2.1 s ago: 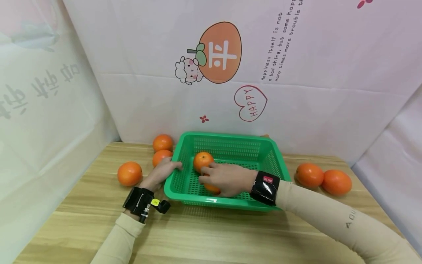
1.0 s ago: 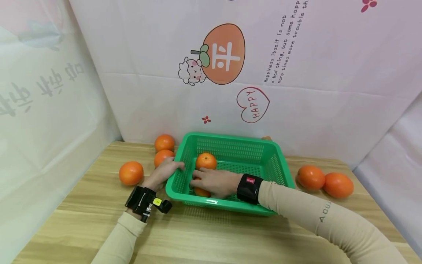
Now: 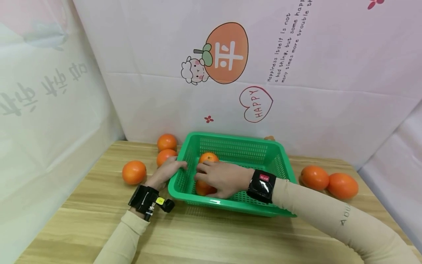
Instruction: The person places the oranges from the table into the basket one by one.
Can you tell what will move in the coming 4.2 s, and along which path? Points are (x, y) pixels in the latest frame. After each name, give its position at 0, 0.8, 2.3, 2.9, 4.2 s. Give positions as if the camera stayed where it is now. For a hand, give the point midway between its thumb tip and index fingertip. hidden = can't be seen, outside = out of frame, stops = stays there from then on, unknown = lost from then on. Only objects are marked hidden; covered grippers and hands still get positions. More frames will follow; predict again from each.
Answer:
right hand: (205, 189) (215, 183) (293, 156) (323, 164) (335, 182)

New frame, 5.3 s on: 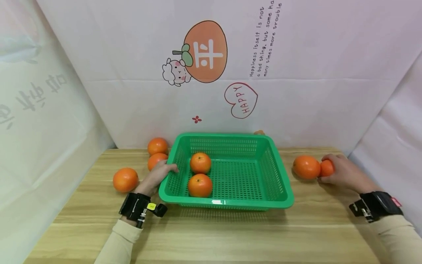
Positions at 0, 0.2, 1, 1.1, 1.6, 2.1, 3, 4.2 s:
orange: (329, 169) (329, 169) (338, 166) (337, 166) (330, 163) (319, 159) (284, 154) (248, 150)
right hand: (323, 176) (323, 176) (332, 168) (331, 167) (324, 163) (313, 161) (277, 156) (242, 155)

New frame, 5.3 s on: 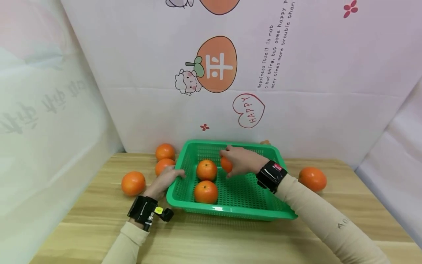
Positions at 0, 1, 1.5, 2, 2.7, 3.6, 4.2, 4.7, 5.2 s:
orange: (230, 164) (231, 169) (231, 169) (246, 175) stops
right hand: (227, 168) (226, 173) (226, 171) (225, 168) (254, 158) (295, 162) (304, 170) (306, 174) (312, 176)

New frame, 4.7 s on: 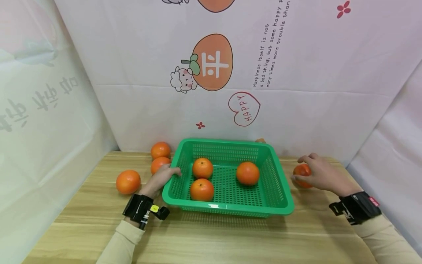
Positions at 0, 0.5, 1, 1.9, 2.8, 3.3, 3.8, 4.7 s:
orange: (305, 176) (308, 174) (312, 179) (313, 178) (308, 163) (300, 159) (285, 154) (261, 160)
right hand: (300, 171) (306, 173) (311, 180) (309, 180) (301, 165) (294, 157) (278, 155) (255, 163)

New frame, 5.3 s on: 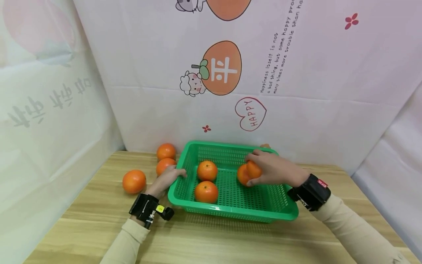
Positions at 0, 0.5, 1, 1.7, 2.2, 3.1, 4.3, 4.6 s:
orange: (256, 169) (246, 174) (241, 177) (231, 183) (229, 188) (227, 191) stops
right hand: (251, 175) (242, 179) (235, 181) (226, 187) (225, 194) (224, 196) stops

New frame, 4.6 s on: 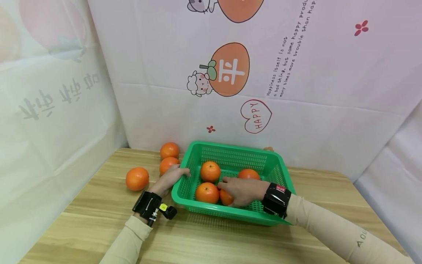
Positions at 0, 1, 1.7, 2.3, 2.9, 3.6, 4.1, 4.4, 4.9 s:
orange: (229, 195) (242, 198) stops
left hand: (194, 172) (194, 172) (194, 173) (195, 171) (193, 165) (183, 152) (180, 147) (170, 142) (164, 155)
right hand: (228, 199) (234, 193) (273, 172) (282, 170) (285, 166) (283, 170) (277, 174) (276, 177) (276, 177)

